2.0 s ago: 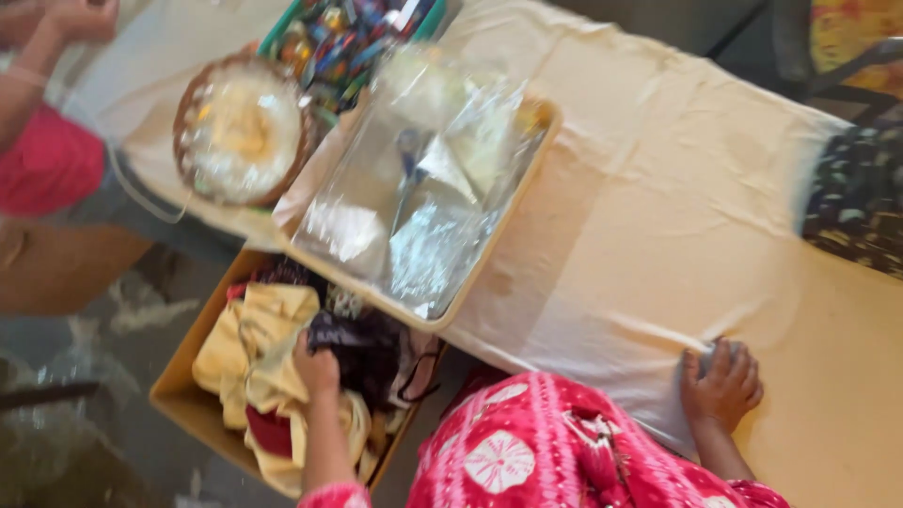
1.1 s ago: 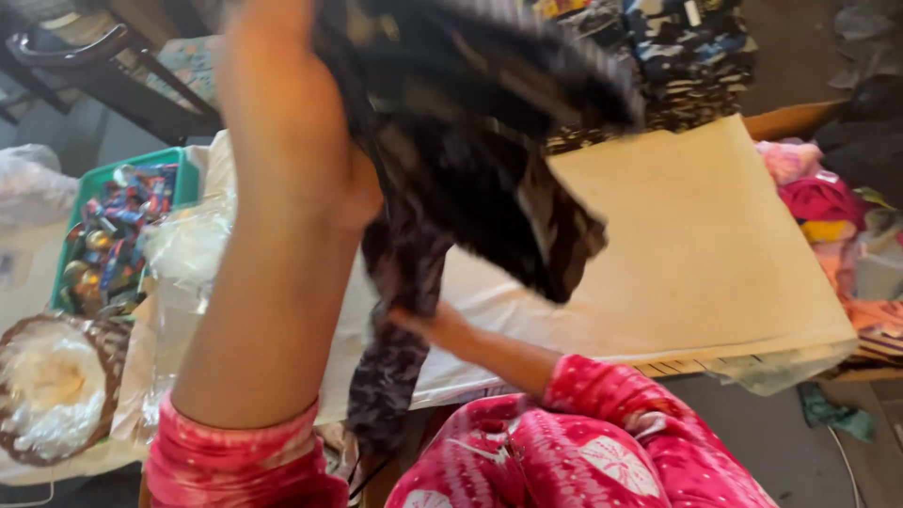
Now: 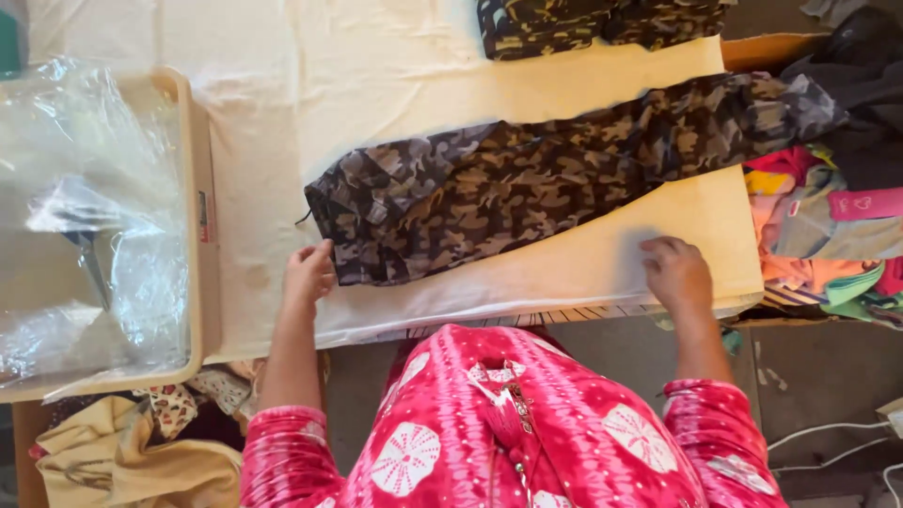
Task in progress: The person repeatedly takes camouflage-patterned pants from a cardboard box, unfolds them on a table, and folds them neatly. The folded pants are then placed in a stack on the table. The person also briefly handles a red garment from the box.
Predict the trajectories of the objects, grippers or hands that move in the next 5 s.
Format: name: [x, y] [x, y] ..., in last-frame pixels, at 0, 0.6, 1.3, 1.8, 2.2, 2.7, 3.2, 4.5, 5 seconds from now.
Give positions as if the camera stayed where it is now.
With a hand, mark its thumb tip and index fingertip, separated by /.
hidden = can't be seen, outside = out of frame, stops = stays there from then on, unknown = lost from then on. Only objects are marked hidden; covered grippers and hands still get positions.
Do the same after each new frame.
grey-brown camouflage pants: [543, 176] [515, 200] [537, 202] [545, 206] [504, 222] [480, 221] [492, 211] [492, 224] [489, 221]
left hand: [329, 242]/[315, 247] [305, 256]/[289, 249] [393, 238]/[381, 208] [316, 277]/[328, 267] [292, 297]/[265, 305] [256, 288]/[228, 280] [258, 298]/[224, 323] [288, 318]/[250, 329] [276, 313]/[259, 314]
right hand: [648, 261]/[646, 245] [594, 269]/[598, 239] [628, 266]/[633, 243] [636, 267]/[642, 246] [686, 219]/[696, 210] [714, 206]/[728, 199] [727, 159]/[748, 149] [744, 155]/[759, 150] [732, 152]/[760, 148]

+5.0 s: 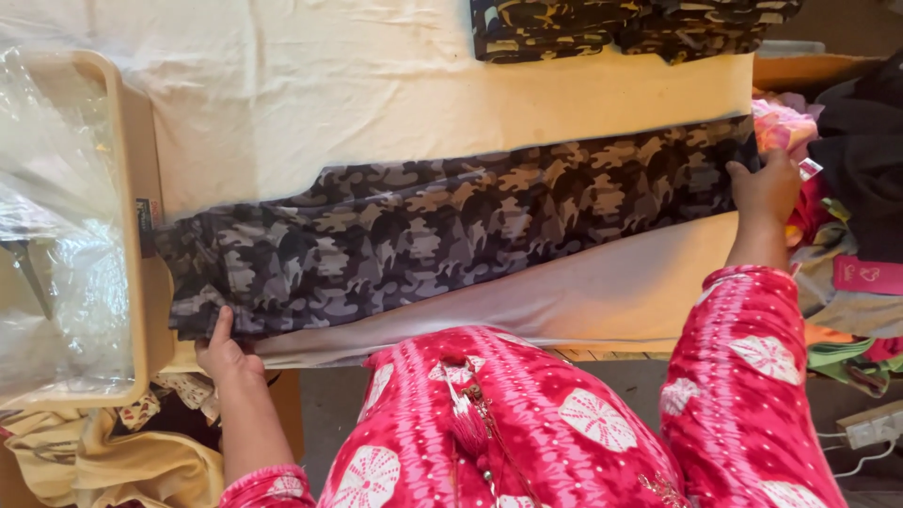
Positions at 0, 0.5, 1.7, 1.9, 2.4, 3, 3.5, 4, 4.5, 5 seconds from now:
grey-brown camouflage pants: [459, 223] [453, 225] [460, 226] [411, 233] [378, 234] [384, 231] [353, 244] [339, 245] [328, 247] [336, 240]
left hand: [228, 309]/[211, 308] [227, 309]/[210, 313] [258, 282]/[239, 276] [299, 258]/[305, 249] [334, 252]/[337, 246] [334, 268]/[302, 243] [359, 267]/[365, 254] [358, 277]/[330, 245] [270, 308]/[214, 293] [270, 290]/[257, 272]
right hand: [728, 161]/[758, 159] [734, 159]/[754, 152] [798, 142]/[788, 126] [599, 182]/[607, 180] [434, 257]/[434, 231] [538, 223]/[558, 217] [430, 266]/[437, 228] [403, 281]/[392, 248] [368, 316]/[352, 273] [347, 296]/[343, 256]

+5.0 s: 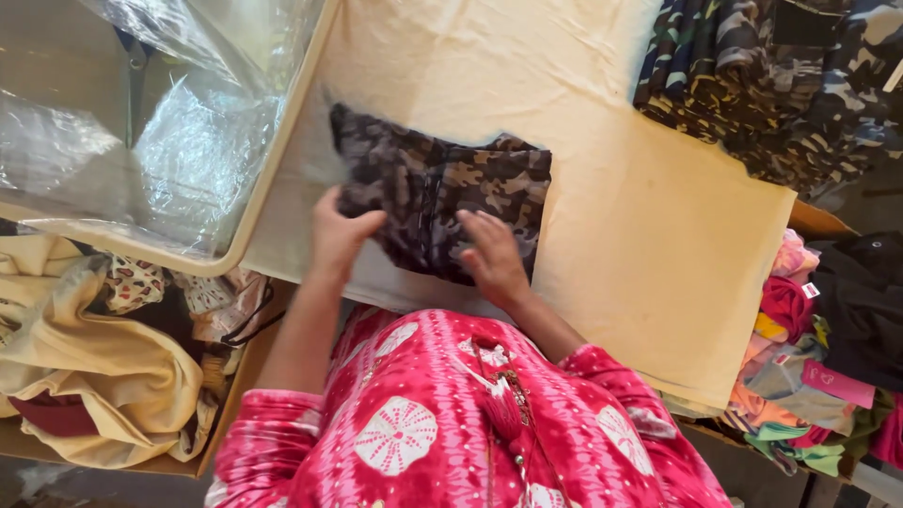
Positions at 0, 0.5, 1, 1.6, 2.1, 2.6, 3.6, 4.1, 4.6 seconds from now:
grey-brown camouflage pants: [440, 198] [497, 207] [503, 216] [557, 194] outside [865, 14] [867, 1] [867, 1] hidden
left hand: [385, 217]/[373, 193] [488, 254]/[488, 228] [468, 259]/[440, 214] [450, 241]/[443, 241] [447, 244]/[443, 246] [448, 239]/[442, 241] [453, 252]/[442, 249] [452, 248]/[442, 244] [415, 275]/[410, 270]
right hand: [462, 257]/[464, 217] [544, 216]/[539, 204] [521, 234]/[551, 221] [588, 201]/[585, 177] outside outside outside [855, 60]/[902, 33] unknown

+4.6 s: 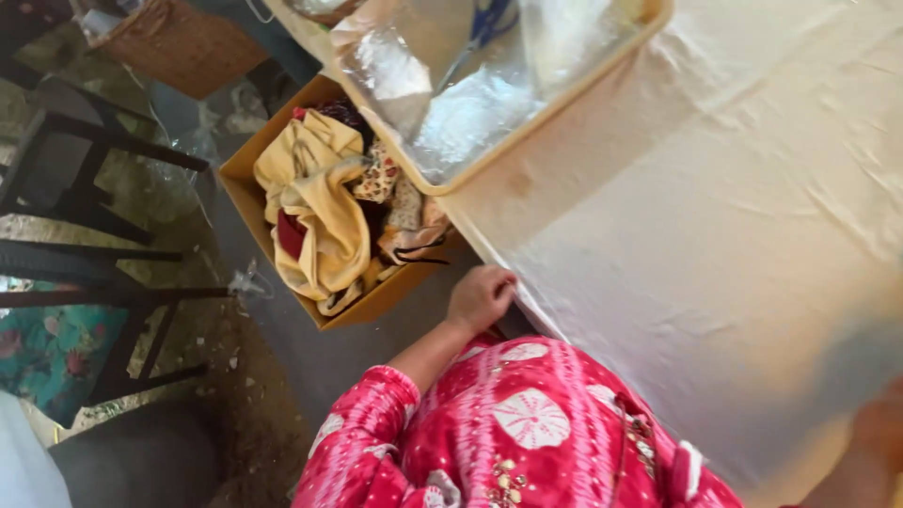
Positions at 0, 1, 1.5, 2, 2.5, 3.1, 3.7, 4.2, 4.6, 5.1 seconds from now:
cream garment with maroon lining: [322, 233] [365, 177] [359, 173] [295, 178] [294, 211] stops
white garment with red spotted print: [378, 174] [378, 174] [378, 174] [378, 174] [365, 141] [344, 164] [394, 230] stops
left hand: [513, 288]/[512, 282] [401, 197]/[390, 190] [360, 190]/[344, 177] [268, 168]/[259, 173] [372, 163]/[350, 143] [342, 196]/[339, 172] [345, 101]/[344, 93] [372, 144]/[362, 129] [358, 130]/[354, 140] [296, 127]/[304, 124]

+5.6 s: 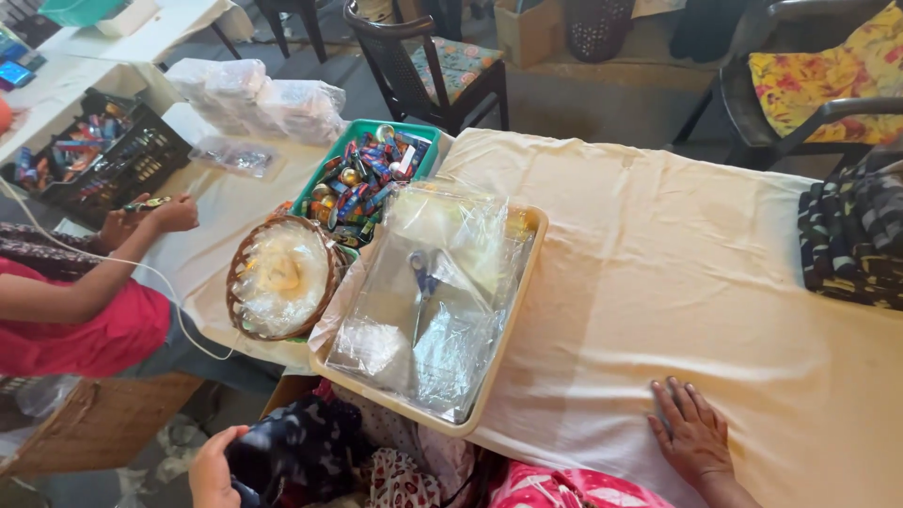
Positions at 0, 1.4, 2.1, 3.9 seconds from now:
blue camouflage pants: [293, 452] [271, 452] [594, 431] [789, 475]
left hand: [230, 428]/[235, 427] [174, 433]/[177, 438] [587, 445]/[568, 389] [589, 353]/[580, 333]
right hand: [652, 420]/[659, 383] [652, 415]/[658, 381] [651, 451]/[643, 400] outside

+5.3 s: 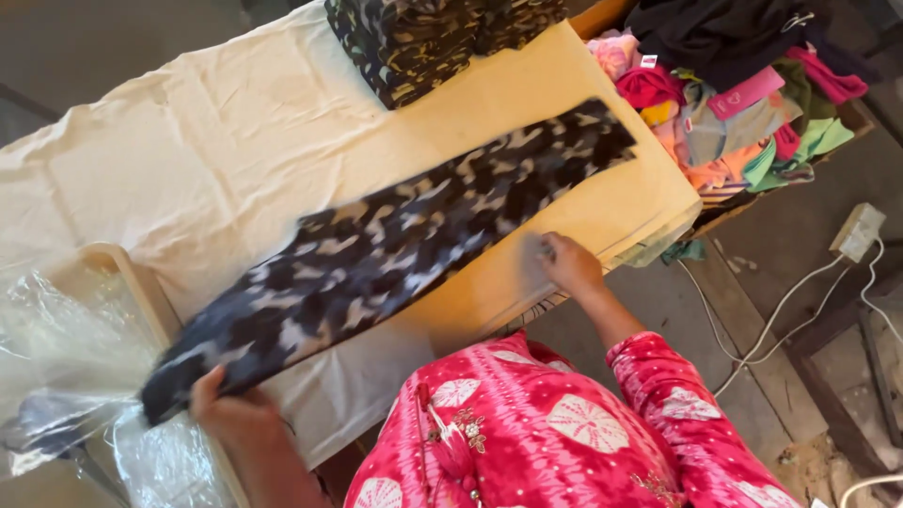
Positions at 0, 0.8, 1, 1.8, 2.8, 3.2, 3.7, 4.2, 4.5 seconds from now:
blue camouflage pants: [402, 247] [351, 293] [340, 300] [341, 302] [427, 273] [409, 281] [363, 318] stops
left hand: [218, 371]/[206, 363] [150, 454]/[98, 485] [120, 467]/[75, 487] [119, 453]/[54, 478] [256, 420]/[211, 436] [280, 376]/[267, 370] [342, 324]/[348, 315] [378, 346]/[344, 323] [374, 348]/[364, 337]
right hand: [541, 258]/[544, 244] [566, 172]/[580, 169] [563, 181]/[580, 173] [530, 171]/[532, 163] [649, 109]/[645, 111] [584, 134]/[576, 123] [421, 295]/[415, 270] [491, 246]/[502, 215] [479, 262]/[483, 239]

